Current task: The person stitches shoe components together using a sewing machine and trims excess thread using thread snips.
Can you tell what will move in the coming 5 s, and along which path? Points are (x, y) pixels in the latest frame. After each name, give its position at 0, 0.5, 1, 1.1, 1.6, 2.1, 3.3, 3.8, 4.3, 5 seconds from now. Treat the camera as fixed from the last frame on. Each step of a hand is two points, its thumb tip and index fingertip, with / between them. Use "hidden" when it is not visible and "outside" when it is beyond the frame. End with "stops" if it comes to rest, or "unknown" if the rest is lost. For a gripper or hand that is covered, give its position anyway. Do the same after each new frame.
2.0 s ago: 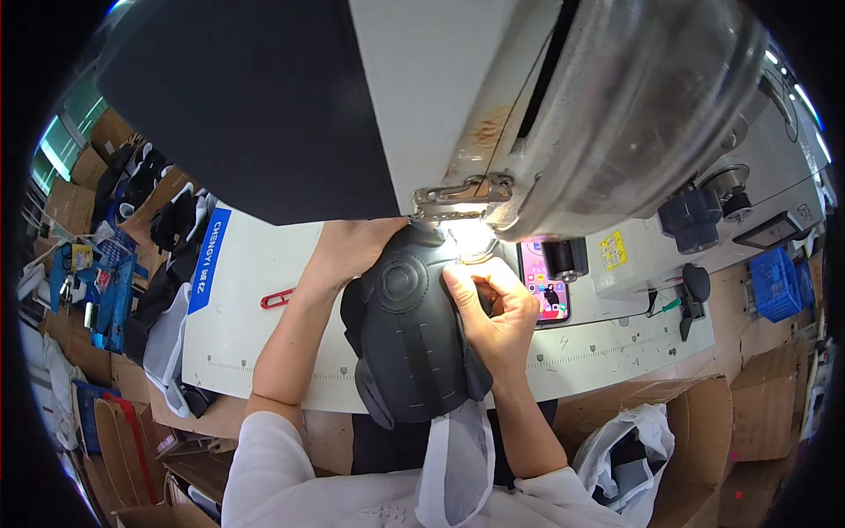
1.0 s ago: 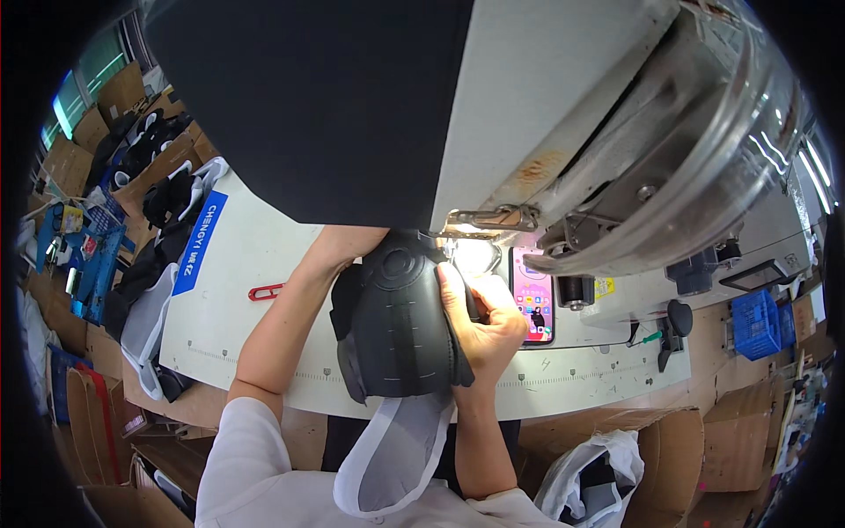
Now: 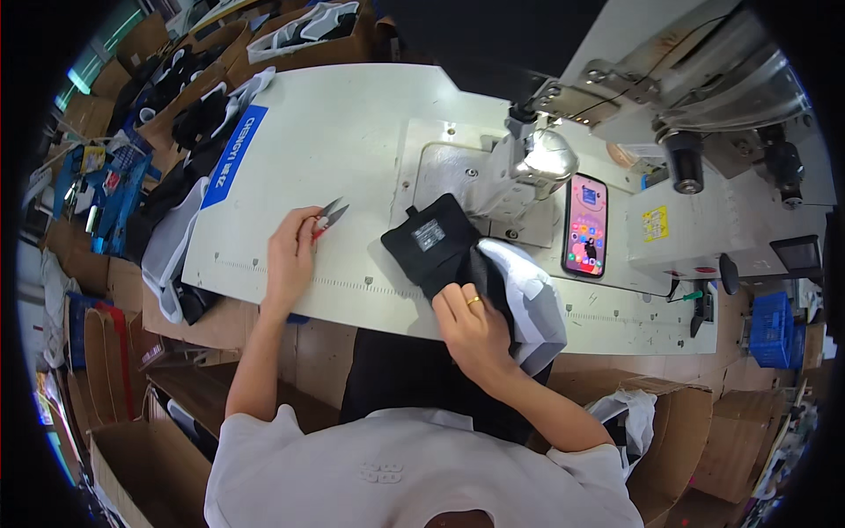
black shoe upper with grey-white lining: (478, 275) (480, 286) (523, 305) (531, 298) (513, 319) (652, 463) hidden hidden hidden (620, 445)
red thread snips: (322, 220) (382, 273) (427, 278) (404, 264) (443, 257) (354, 200) (342, 198) stops
black shoe upper with grey-white lining: hidden hidden hidden hidden hidden hidden (93, 262) (175, 202) (175, 171) (319, 201)
left hand: (321, 230)/(319, 212) (386, 285)/(386, 271) (424, 283)/(420, 268) (414, 275)/(404, 259) (457, 260)/(450, 246) (374, 203)/(367, 176) (134, 512)/(148, 507) (155, 225)/(153, 215) (170, 214)/(158, 200) (204, 276)/(182, 240)
right hand: (449, 316)/(448, 312) (451, 312)/(454, 310) (480, 333)/(489, 316) (480, 340)/(485, 325) (456, 345)/(458, 344) (623, 467)/(637, 461) (421, 315)/(418, 310) (461, 318)/(458, 313) (394, 177)/(385, 157) (476, 195)/(479, 184)

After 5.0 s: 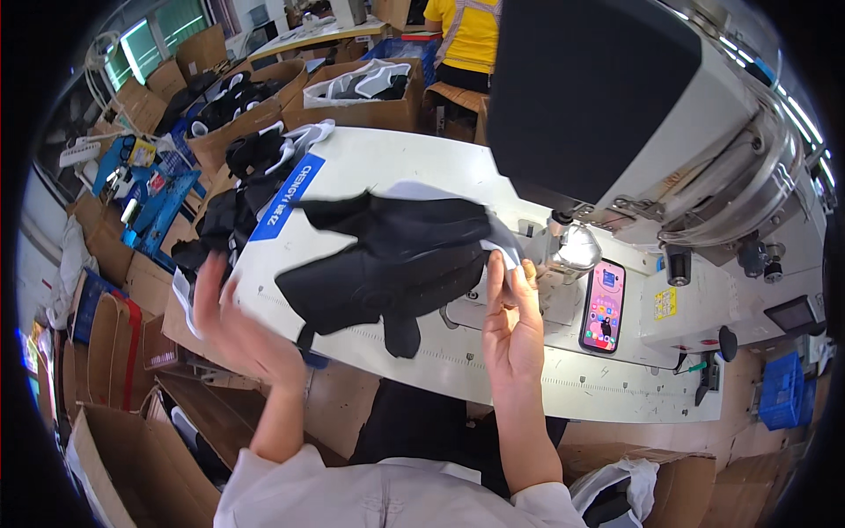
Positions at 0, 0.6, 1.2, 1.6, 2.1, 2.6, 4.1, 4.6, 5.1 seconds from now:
black shoe upper with grey-white lining: (396, 261) (486, 252) (470, 236) (503, 263) (551, 278) (556, 293) (562, 293) (565, 286) (571, 274)
left hand: (280, 300)/(262, 262) (444, 285)/(404, 211) (445, 185)/(453, 169) (505, 250)/(533, 242) (529, 271)/(548, 245) (522, 284)/(547, 267) (519, 277)/(550, 255) (519, 299)/(547, 267) (512, 306)/(548, 278)
right hand: (522, 275)/(524, 265) (539, 301)/(537, 282) (579, 238)/(589, 225) (601, 259)/(608, 257) (587, 284)/(586, 263) (571, 286)/(581, 264) (565, 285)/(573, 266) (564, 283)/(577, 262) (561, 285)/(582, 254)

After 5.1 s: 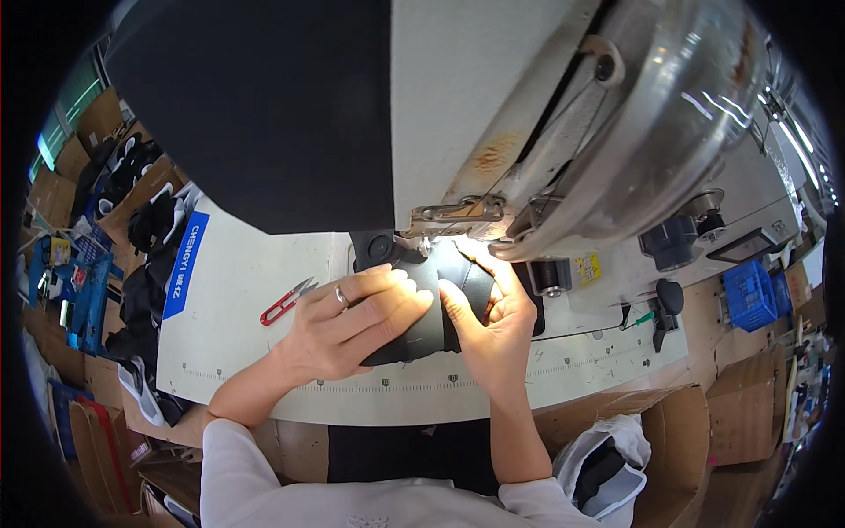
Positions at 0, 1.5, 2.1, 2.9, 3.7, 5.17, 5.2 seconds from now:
black shoe upper with grey-white lining: (433, 290) (414, 268) (417, 252) (402, 249) (290, 353) (402, 347) (399, 345)
left hand: (390, 333)/(416, 296) (383, 294)/(412, 287) (384, 278)/(404, 272) (365, 253)/(385, 226) (234, 327)/(228, 297) (381, 322)/(385, 321) (379, 319)/(383, 320)
right hand: (443, 292)/(460, 249) (457, 275)/(468, 248) (448, 286)/(448, 285) (451, 286)/(462, 266) (396, 368)/(413, 341) (468, 288)/(476, 282) (467, 289)/(472, 288)

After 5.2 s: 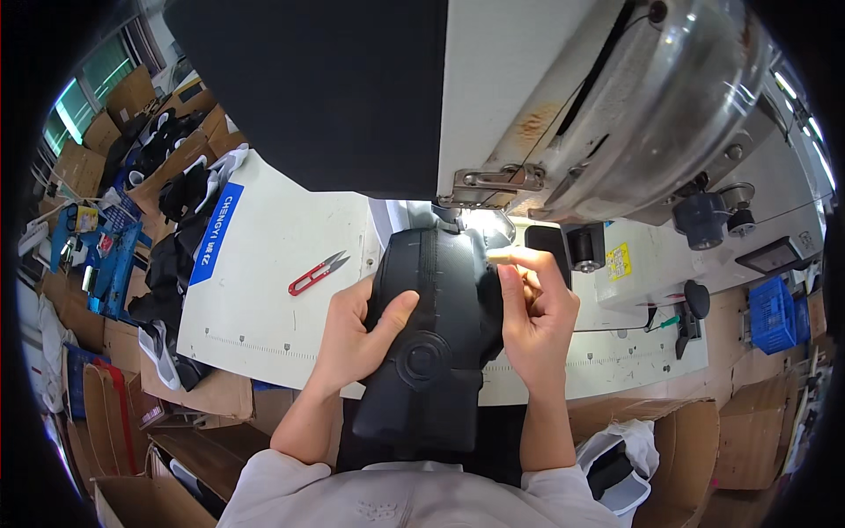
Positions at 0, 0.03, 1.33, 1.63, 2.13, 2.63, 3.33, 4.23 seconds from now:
black shoe upper with grey-white lining: (429, 323) (426, 321) (418, 305) (425, 296) (445, 310) (447, 296) (461, 294) (474, 279)
left hand: (411, 296)/(414, 296) (408, 293)/(412, 295) (406, 270)/(405, 273) (438, 464)/(495, 391) (446, 415)/(456, 379) (438, 364)/(462, 338) (406, 345)/(450, 315) (398, 309)/(456, 277)
right hand: (500, 269)/(509, 263) (498, 270)/(504, 270) (491, 269)/(486, 257) (495, 294)/(503, 263) (518, 318)/(483, 299) (516, 288)/(480, 262) (509, 308)/(472, 293) (527, 250)/(524, 241)

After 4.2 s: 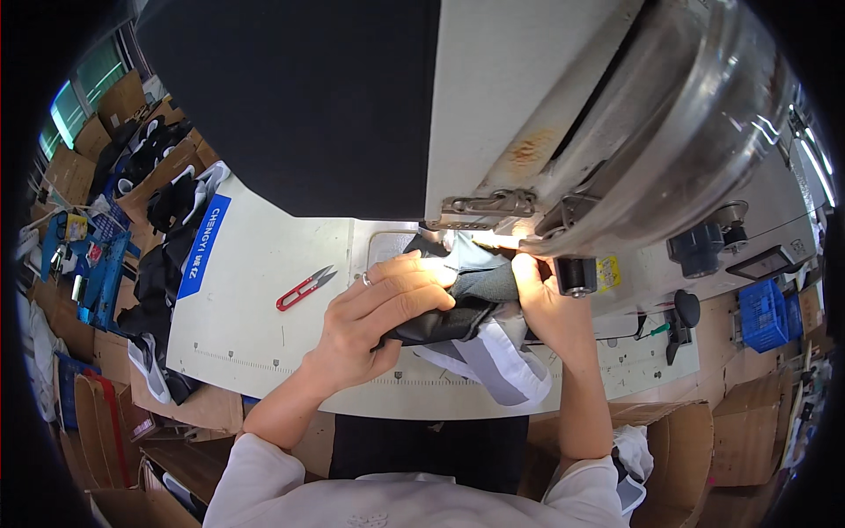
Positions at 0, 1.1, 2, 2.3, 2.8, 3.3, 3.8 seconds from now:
black shoe upper with grey-white lining: (462, 297) (462, 285) (416, 269) (412, 260) (415, 262) (415, 260) (422, 257)
left hand: (387, 327)/(444, 296) (405, 289)/(432, 260) (404, 285)/(426, 268) (399, 301)/(426, 298) (400, 304)/(423, 295) (396, 286)/(415, 281) (388, 277)/(413, 271)
right hand: (515, 266)/(512, 257) (515, 247)/(528, 250) (487, 245)/(495, 227) (470, 252)/(473, 233) (479, 239)/(474, 232) (477, 239)/(475, 222) (493, 235)/(485, 224)

